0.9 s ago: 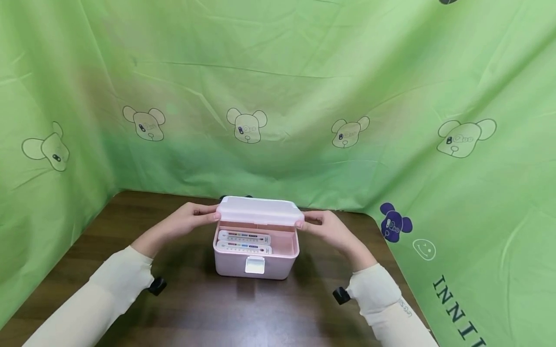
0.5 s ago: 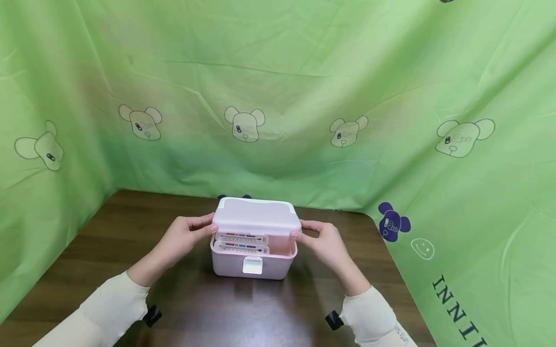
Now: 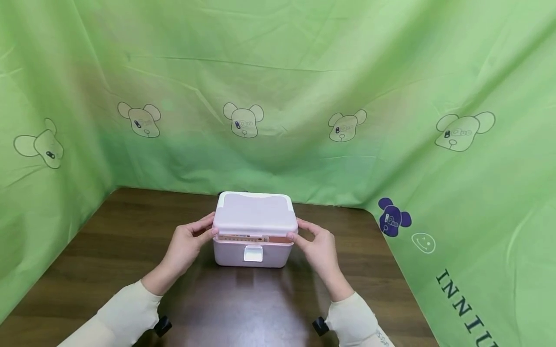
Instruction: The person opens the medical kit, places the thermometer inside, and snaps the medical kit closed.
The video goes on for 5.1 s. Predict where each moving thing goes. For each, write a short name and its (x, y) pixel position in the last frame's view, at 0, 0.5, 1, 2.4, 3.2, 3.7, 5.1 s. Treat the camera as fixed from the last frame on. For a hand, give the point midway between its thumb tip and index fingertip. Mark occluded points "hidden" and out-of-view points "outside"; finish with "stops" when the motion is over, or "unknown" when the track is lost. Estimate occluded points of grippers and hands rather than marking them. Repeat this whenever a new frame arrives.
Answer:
pink plastic medical kit with white latch: (254, 229) (255, 221) (255, 218) stops
right hand: (306, 227) (305, 222) (304, 220) (300, 228) (266, 239) (267, 239) (269, 231)

